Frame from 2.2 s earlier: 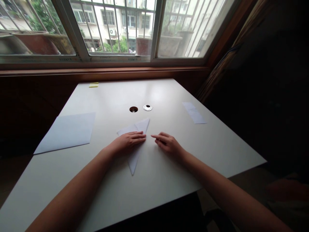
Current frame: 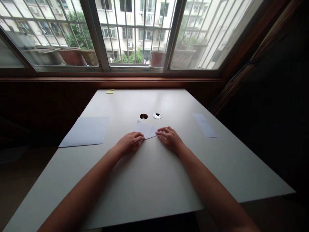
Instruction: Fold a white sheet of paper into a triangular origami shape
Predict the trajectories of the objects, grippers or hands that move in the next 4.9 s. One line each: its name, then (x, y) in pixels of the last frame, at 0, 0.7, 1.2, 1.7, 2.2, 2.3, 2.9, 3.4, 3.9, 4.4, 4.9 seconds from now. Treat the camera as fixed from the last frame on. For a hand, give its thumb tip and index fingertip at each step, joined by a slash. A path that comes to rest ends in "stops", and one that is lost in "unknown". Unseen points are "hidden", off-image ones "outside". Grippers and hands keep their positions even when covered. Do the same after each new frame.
white origami paper: (142, 131) (142, 133) (144, 135) (144, 137) (145, 136) (145, 136) (145, 135) (146, 134) (144, 135) (148, 133) (153, 131)
left hand: (138, 143)/(146, 139) (133, 144)/(136, 136) (134, 144)/(138, 137) (136, 147)/(141, 140) (136, 145)/(142, 141) (136, 145)/(142, 142) (135, 145)/(140, 143) (138, 144)/(142, 143) (140, 145)/(144, 143) (135, 141)/(139, 140) (129, 138)/(133, 136)
right hand: (159, 136)/(156, 133) (159, 138)/(156, 134) (154, 144)/(151, 136) (152, 145)/(148, 142) (153, 143)/(149, 141) (153, 144)/(149, 141) (152, 145)/(148, 140) (152, 142)/(149, 142) (148, 144)/(144, 143) (157, 139)/(153, 138) (162, 135)/(158, 134)

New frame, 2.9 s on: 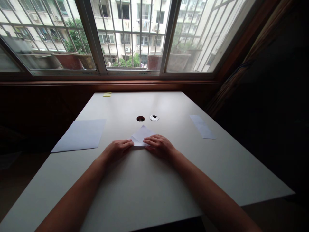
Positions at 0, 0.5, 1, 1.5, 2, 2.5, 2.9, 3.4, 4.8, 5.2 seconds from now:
white origami paper: (141, 137) (141, 137) (139, 137) (143, 135) (148, 133) (164, 122) (150, 133) (144, 139) stops
left hand: (130, 148)/(135, 146) (133, 147)/(137, 146) (134, 148)/(139, 146) (130, 144)/(134, 143) (123, 141)/(127, 139) (124, 139)/(126, 136) (131, 146)/(134, 141) (129, 141)/(129, 143) (123, 138)/(128, 139) (124, 138)/(128, 140)
right hand: (147, 148)/(143, 143) (147, 145)/(145, 144) (143, 146)/(139, 146) (153, 141)/(148, 140) (157, 137)/(153, 136) (174, 126)/(173, 125) (161, 129)/(159, 131) (154, 134)/(154, 128) (151, 137)/(152, 127) (151, 137)/(152, 128)

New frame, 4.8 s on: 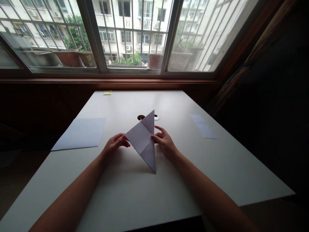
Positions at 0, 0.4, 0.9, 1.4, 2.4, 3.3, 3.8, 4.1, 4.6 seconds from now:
white origami paper: (144, 139) (144, 139) (144, 139) (144, 138) (144, 139) (140, 139) (141, 137) (141, 136) (137, 141)
left hand: (125, 137)/(129, 138) (125, 137)/(130, 139) (126, 136)/(129, 138) (127, 136)/(128, 130) (131, 143)/(131, 135) (127, 141)/(131, 135) (126, 140)/(129, 134) (131, 144)/(135, 139) (130, 140)/(130, 141)

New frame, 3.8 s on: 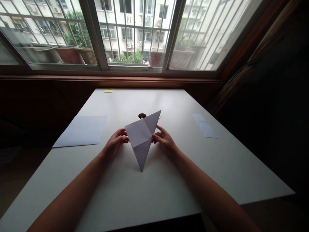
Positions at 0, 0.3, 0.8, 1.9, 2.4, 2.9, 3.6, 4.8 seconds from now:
left hand: (127, 137)/(130, 131) (132, 141)/(136, 136) (131, 138)/(131, 139) (128, 134)/(126, 140) (128, 137)/(126, 134) (130, 142)/(135, 139) (131, 146)/(137, 143) (131, 139)/(129, 142)
right hand: (153, 135)/(154, 125) (154, 134)/(155, 124) (152, 135)/(154, 125) (159, 133)/(167, 120) (159, 137)/(150, 133) (152, 149)/(146, 140) (154, 158)/(146, 139) (160, 139)/(161, 140)

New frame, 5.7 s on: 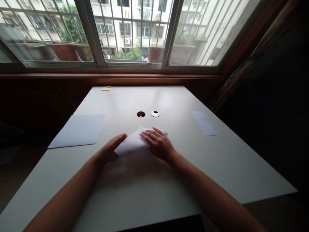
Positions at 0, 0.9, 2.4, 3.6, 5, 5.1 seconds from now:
white origami paper: (138, 142) (157, 128) (149, 136) (149, 136) (146, 135) (146, 135)
left hand: (125, 134)/(128, 140) (128, 136)/(129, 127) (134, 139)/(134, 137) (132, 139)/(133, 132) (130, 136)/(129, 132) (130, 136)/(129, 131)
right hand: (149, 144)/(140, 135) (161, 128)/(171, 116) (153, 133)/(157, 120) (152, 133)/(158, 119) (154, 131)/(159, 120) (155, 131)/(160, 119)

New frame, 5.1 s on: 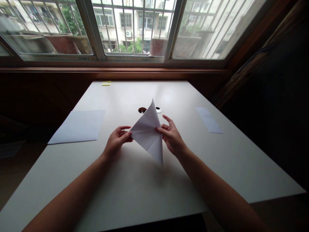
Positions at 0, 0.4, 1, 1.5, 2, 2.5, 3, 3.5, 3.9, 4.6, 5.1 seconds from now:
white origami paper: (149, 131) (149, 131) (149, 131) (148, 132) (146, 130) (144, 126) (140, 123) (136, 121) (145, 129) (155, 153) (154, 154)
left hand: (131, 132)/(130, 128) (131, 133)/(131, 128) (132, 134)/(132, 134) (133, 134)/(134, 136) (132, 133)/(132, 135) (129, 132)/(129, 132) (126, 129)/(125, 131) (123, 127)/(122, 128) (130, 133)/(129, 134) (139, 145)/(136, 148) (139, 146)/(136, 149)
right hand: (158, 128)/(163, 115) (160, 127)/(164, 116) (161, 126)/(164, 116) (156, 130)/(159, 117) (160, 126)/(163, 116) (157, 129)/(157, 129) (154, 136)/(154, 135) (161, 136)/(158, 129) (158, 135)/(153, 128) (160, 131)/(161, 117) (164, 126)/(166, 117)

